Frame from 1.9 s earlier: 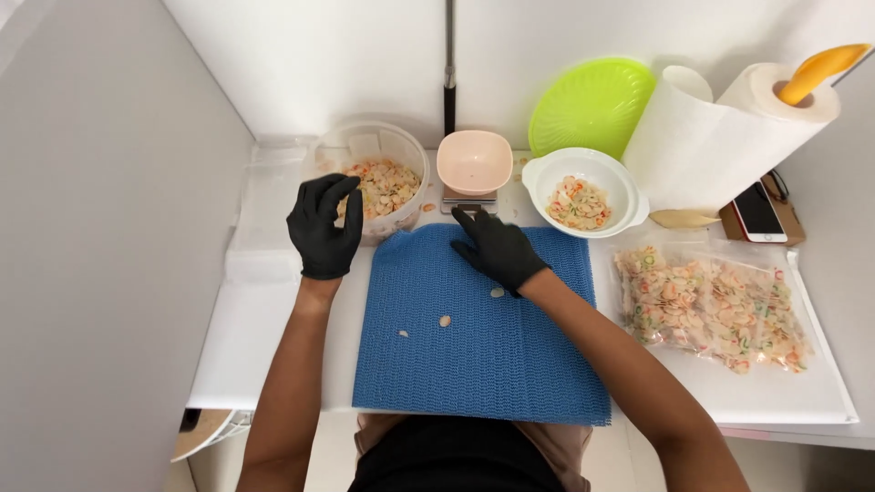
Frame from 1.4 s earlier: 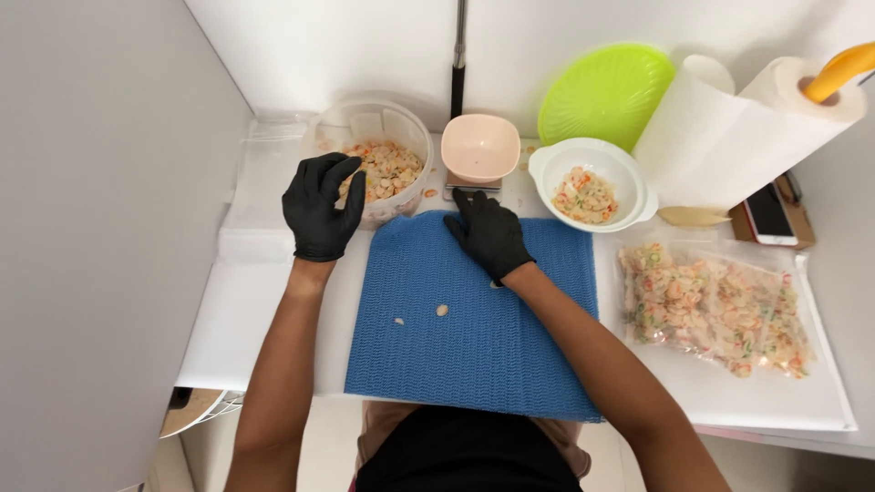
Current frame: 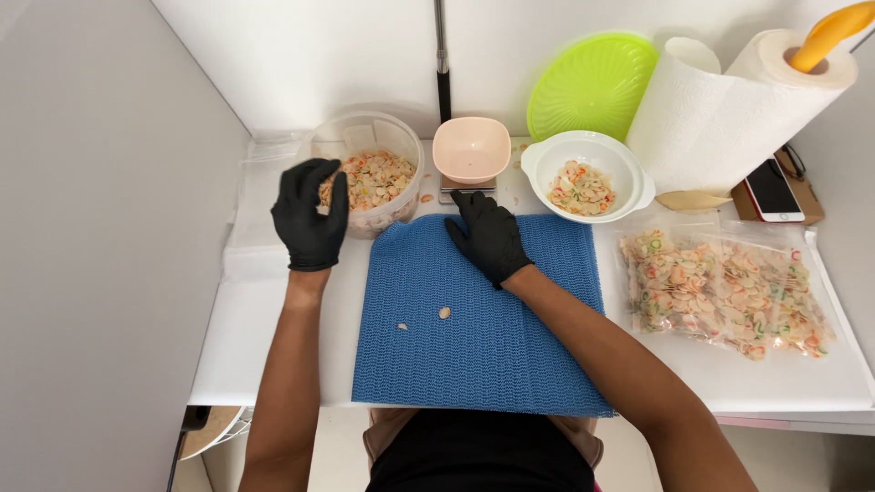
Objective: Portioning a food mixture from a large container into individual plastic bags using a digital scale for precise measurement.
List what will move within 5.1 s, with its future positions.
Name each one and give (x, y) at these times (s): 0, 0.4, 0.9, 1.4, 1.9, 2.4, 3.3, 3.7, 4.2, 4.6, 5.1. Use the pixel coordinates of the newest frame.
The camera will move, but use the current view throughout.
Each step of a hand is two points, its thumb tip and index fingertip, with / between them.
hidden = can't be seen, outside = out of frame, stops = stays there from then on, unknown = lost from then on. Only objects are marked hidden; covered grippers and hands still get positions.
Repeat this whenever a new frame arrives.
left hand: (339, 172)/(336, 160) (369, 159)/(358, 147) (377, 163)/(374, 155) (383, 175)/(380, 161) (380, 172)/(375, 161) (376, 172)/(371, 161) (365, 165)/(360, 154) (377, 177)/(372, 165) (374, 178)/(368, 164) (379, 183)/(369, 163) (389, 171)/(393, 162)
right hand: (446, 219)/(453, 193) (431, 249)/(458, 261) (414, 289)/(445, 293) (436, 221)/(448, 207) (440, 214)/(445, 180) (441, 210)/(442, 179) (440, 212)/(442, 192) (442, 214)/(441, 194) (422, 238)/(436, 234) (414, 254)/(433, 253) (415, 253)/(433, 252)

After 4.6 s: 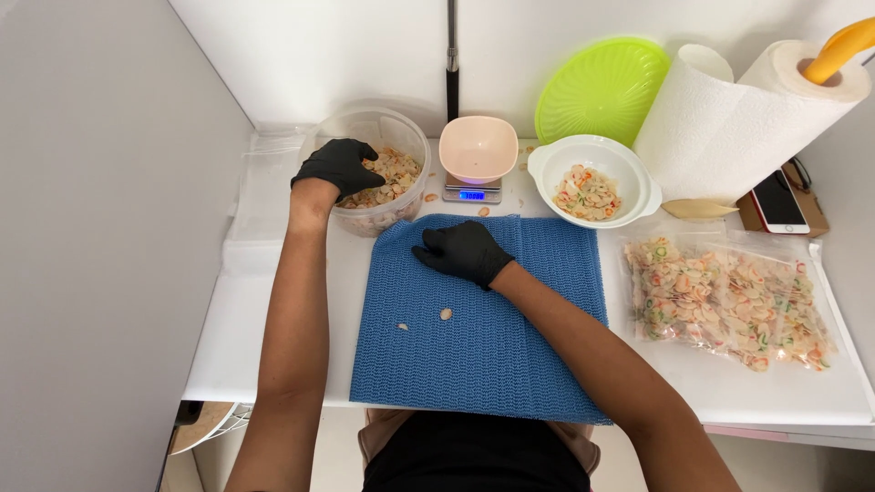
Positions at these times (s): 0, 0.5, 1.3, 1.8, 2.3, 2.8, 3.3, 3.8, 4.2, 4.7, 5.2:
handful of dried food chips: hidden hidden hidden (394, 179) (384, 162) (378, 155) (382, 160) (383, 165) (380, 161) (377, 161) (372, 160)
left hand: (383, 180)/(373, 159) (394, 168)/(398, 159) (401, 204)/(387, 158) (400, 201)/(404, 170) (390, 186)/(392, 149) (388, 177)/(388, 139) (390, 182)/(391, 145) (392, 184)/(394, 147) (389, 183)/(390, 146) (387, 182)/(388, 146) (383, 182)/(383, 147)

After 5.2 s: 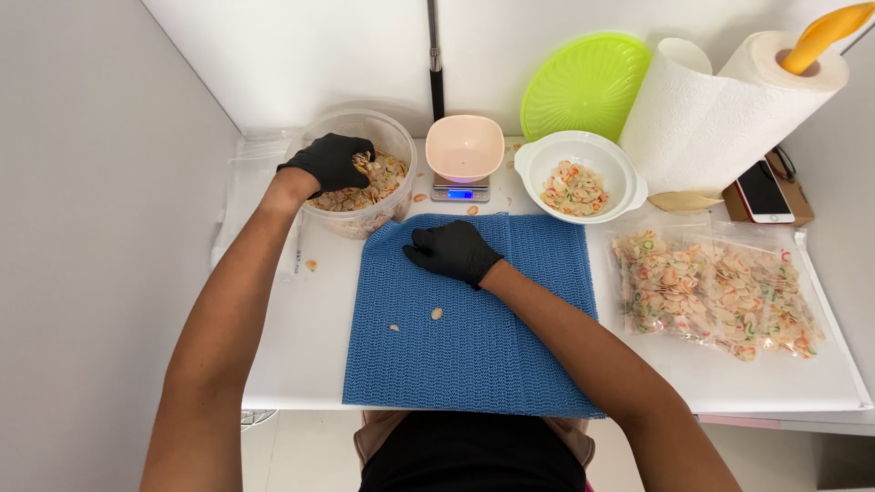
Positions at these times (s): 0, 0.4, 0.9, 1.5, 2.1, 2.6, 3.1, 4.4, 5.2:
handful of dried food chips: (361, 161) (358, 109) (474, 129) (475, 157) (465, 158) stops
left hand: (372, 183)/(372, 147) (359, 133)/(372, 115) (470, 155)/(479, 115) (482, 162)/(490, 129) (473, 140)/(483, 122) (441, 113)/(449, 106) (395, 195)/(391, 166) (377, 181)/(375, 148) (369, 186)/(366, 157)

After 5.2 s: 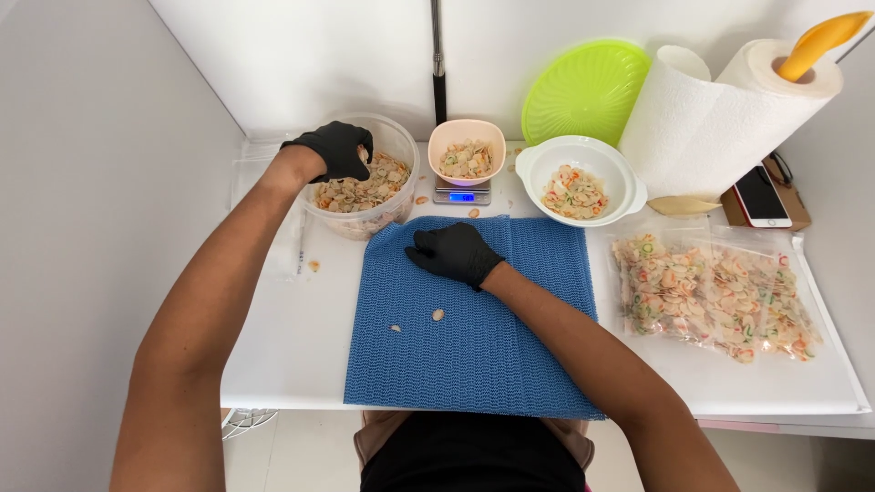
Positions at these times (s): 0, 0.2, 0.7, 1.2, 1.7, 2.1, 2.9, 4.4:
handful of dried food chips: (362, 154) (358, 153) (406, 77) (484, 137) (467, 160) (467, 160) hidden hidden
left hand: (372, 187)/(369, 158) (368, 183)/(365, 156) (410, 103)/(414, 98) (476, 144)/(489, 134) (464, 129)/(482, 136) (466, 131)/(481, 130) (465, 145)/(489, 140) (578, 150)/(580, 152)

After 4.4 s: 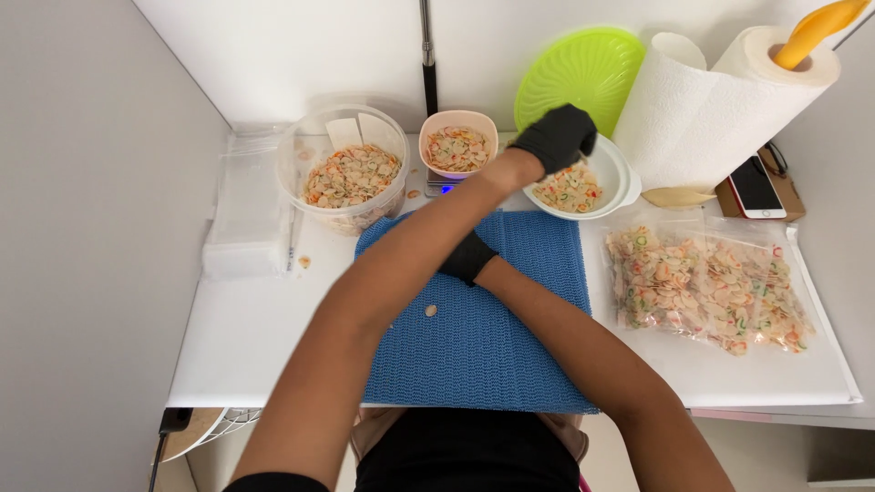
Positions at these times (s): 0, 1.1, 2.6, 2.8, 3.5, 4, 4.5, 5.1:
pinch of dried food chips: (580, 157) (470, 118) (464, 123) (467, 117) (467, 117) hidden hidden hidden
left hand: (570, 141)/(573, 142) (466, 113)/(471, 115) (467, 136)/(460, 119) (475, 121)/(466, 117) (470, 123)/(469, 116) (479, 122)/(474, 112) (450, 228)/(447, 209) (451, 226)/(443, 226)
right hand: (406, 252)/(425, 256) (402, 250)/(415, 249) (401, 250)/(413, 249) (402, 250)/(415, 250) (401, 251)/(414, 249) (402, 250)/(415, 249) (421, 228)/(432, 228) (451, 189)/(457, 204)

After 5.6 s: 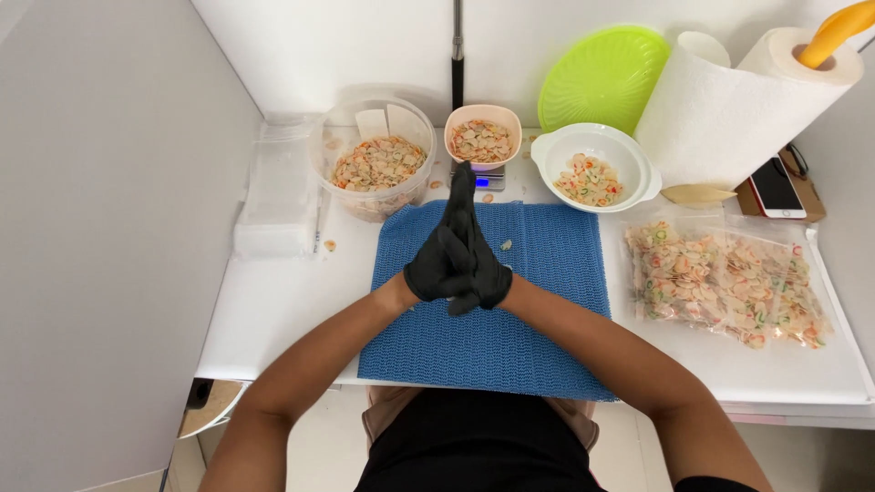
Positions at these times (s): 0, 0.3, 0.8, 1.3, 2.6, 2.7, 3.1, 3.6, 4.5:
left hand: (441, 259)/(419, 201) (489, 331)/(547, 309) (506, 203)/(581, 122) (520, 198)/(541, 123) (477, 212)/(463, 207) (477, 212)/(463, 207) (476, 211)/(461, 189) (475, 208)/(455, 184) (478, 206)/(453, 186)
right hand: (502, 274)/(478, 188) (517, 297)/(519, 194) (520, 268)/(519, 184) (502, 209)/(468, 156) (491, 254)/(493, 247) stops

